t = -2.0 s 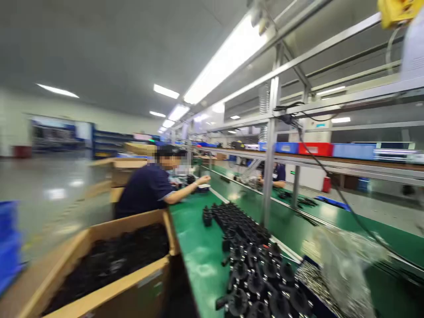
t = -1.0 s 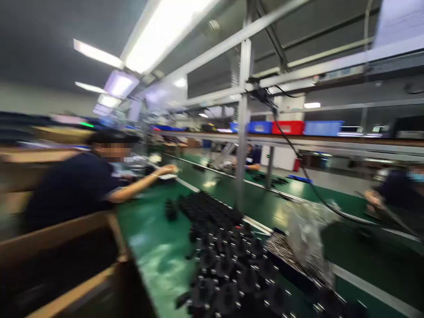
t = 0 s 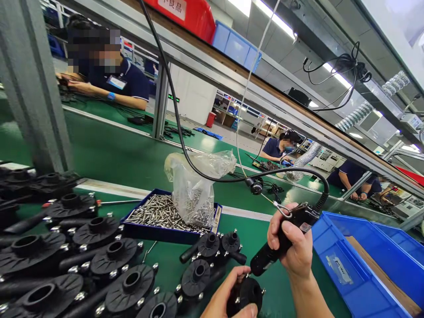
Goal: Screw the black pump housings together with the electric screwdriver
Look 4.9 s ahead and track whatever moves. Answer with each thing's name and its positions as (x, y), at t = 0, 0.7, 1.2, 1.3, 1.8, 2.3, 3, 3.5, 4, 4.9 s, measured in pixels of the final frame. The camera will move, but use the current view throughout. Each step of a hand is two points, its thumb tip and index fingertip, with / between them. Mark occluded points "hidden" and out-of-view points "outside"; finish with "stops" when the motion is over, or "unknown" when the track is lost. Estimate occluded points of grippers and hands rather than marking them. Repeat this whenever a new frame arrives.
black electric screwdriver: (285, 240) (278, 242) (276, 241) (277, 242) (307, 265) (296, 265) (300, 265) (296, 264) (297, 265) (304, 247)
black pump housing: (246, 297) (246, 299) (245, 296) (245, 296) (247, 287) (245, 285) (246, 288) (246, 289) (245, 288) (243, 286)
left hand: (255, 313)/(250, 274) (254, 315)/(253, 275) (252, 311)/(251, 274) (253, 309)/(251, 272) (257, 287)/(258, 271) outside/(246, 262) outside/(248, 265) outside/(249, 266) outside/(248, 265) outside/(242, 265)
right hand: (283, 222)/(285, 217) (267, 224)/(274, 224) (265, 221)/(267, 227) (267, 223)/(270, 226) (316, 256)/(311, 241) (287, 277)/(289, 252) (296, 266)/(296, 247) (290, 270)/(293, 252) (287, 266)/(290, 249) (293, 237)/(298, 227)

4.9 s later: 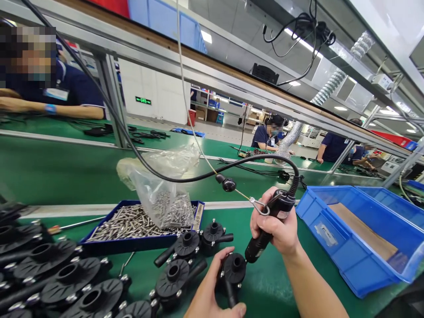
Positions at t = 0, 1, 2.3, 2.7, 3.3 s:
black electric screwdriver: (270, 225) (269, 226) (274, 232) (253, 245) (239, 248)
black pump housing: (233, 270) (234, 270) hidden (234, 278) (238, 278)
right hand: (258, 218)/(265, 208) (255, 223)/(261, 213) (268, 216)/(274, 209) (250, 227)/(256, 220) (223, 228)/(239, 227)

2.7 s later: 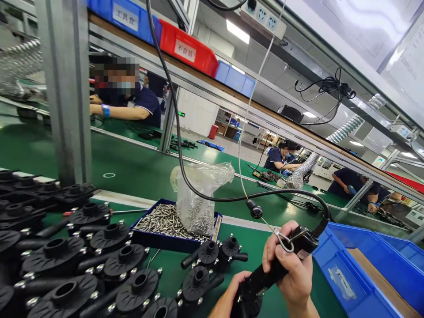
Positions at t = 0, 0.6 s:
black electric screwdriver: (280, 265) (268, 264)
left hand: (267, 290)/(264, 264) outside/(258, 272)
right hand: (279, 246)/(281, 241) (257, 242)/(267, 245)

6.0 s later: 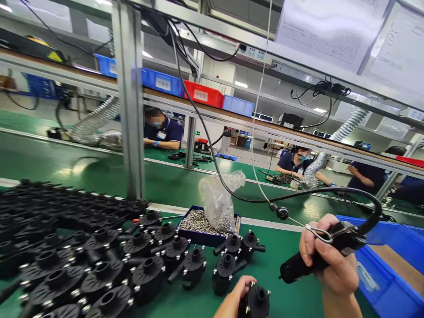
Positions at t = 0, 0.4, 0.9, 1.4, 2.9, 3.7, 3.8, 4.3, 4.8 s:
black electric screwdriver: (321, 254) (302, 240) (292, 240) (291, 241) (281, 250) (275, 250) (275, 248) (274, 252) (290, 235)
black pump housing: (255, 302) (261, 286) (260, 287) (260, 287) (265, 296) stops
left hand: outside/(260, 284) (262, 296)/(262, 265) (266, 296)/(266, 273) (267, 296)/(264, 273) (272, 305)/(273, 284) (276, 309)/(274, 284) (276, 307)/(274, 282) (274, 304)/(274, 282) (273, 309)/(269, 275)
right hand: (320, 238)/(321, 237) (297, 227)/(300, 222) (284, 236)/(288, 229) (280, 241)/(286, 233) (274, 237)/(282, 236) (262, 240)/(270, 240) (264, 239)/(271, 238) (264, 240)/(270, 240) (286, 219)/(292, 218)

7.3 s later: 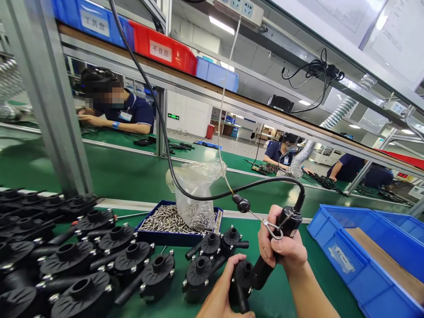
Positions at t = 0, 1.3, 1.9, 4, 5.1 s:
left hand: (249, 317)/(244, 258) outside/(248, 263) outside/(249, 261) outside/(59, 313) unknown
right hand: (274, 244)/(274, 230) (279, 259)/(278, 241) (262, 266)/(267, 245) unknown

